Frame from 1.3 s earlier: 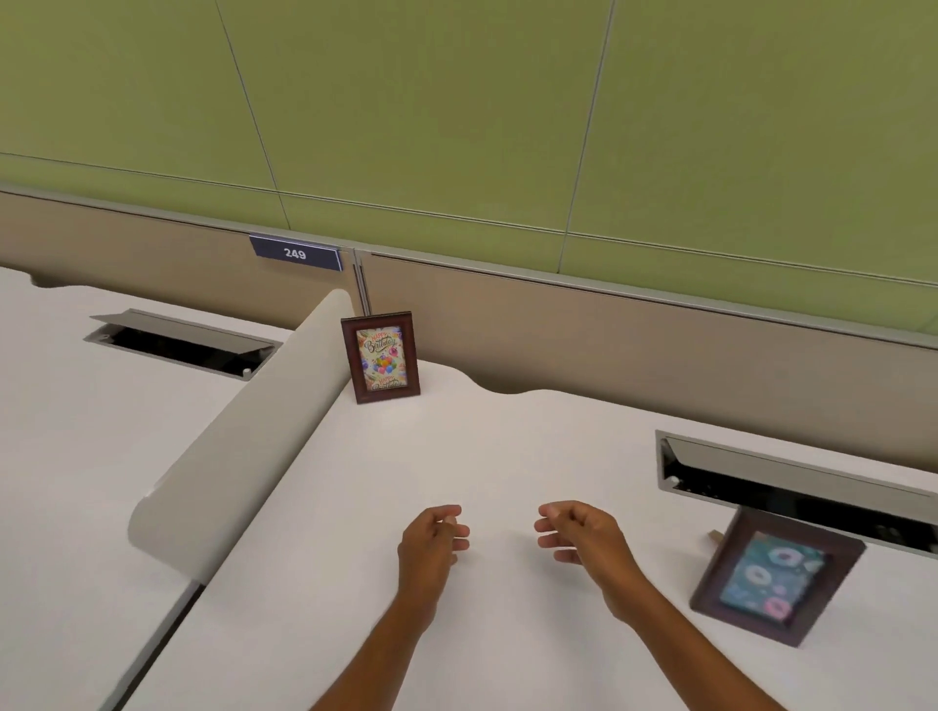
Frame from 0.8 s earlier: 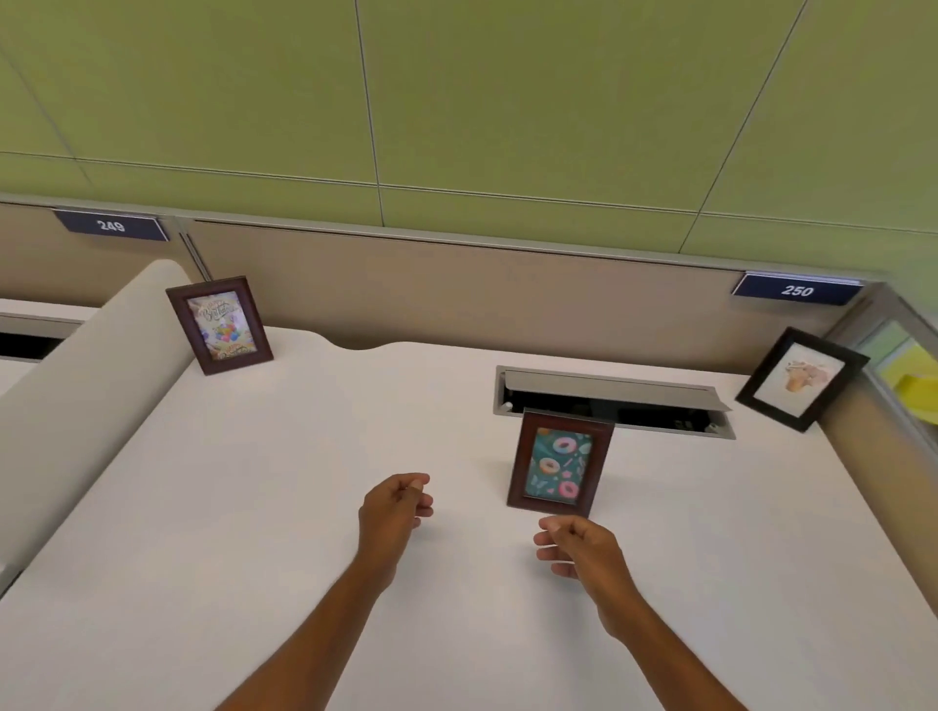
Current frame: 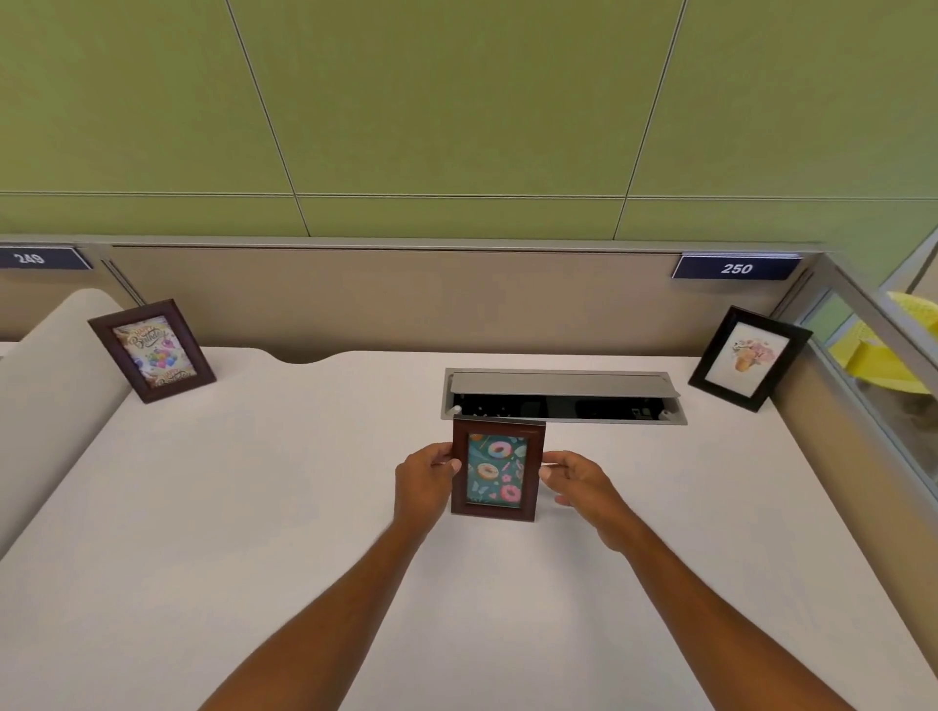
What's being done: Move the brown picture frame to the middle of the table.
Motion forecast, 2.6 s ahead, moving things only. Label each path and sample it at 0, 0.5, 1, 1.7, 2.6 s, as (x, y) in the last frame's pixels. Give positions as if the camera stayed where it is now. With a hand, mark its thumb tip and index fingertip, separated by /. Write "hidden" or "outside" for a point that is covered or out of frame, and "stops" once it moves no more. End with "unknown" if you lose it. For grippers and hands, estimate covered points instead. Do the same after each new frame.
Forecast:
brown picture frame with donut print: (497, 469) (496, 467) (461, 452) (394, 371) (392, 352)
left hand: (449, 463)/(456, 451) (446, 462)/(453, 451) (409, 448)/(420, 438) (344, 368)/(352, 359) (348, 349)/(353, 344)
right hand: (542, 470)/(542, 462) (531, 473)/(519, 460) (500, 463)/(483, 443) (431, 391)/(412, 372) (422, 358)/(411, 341)

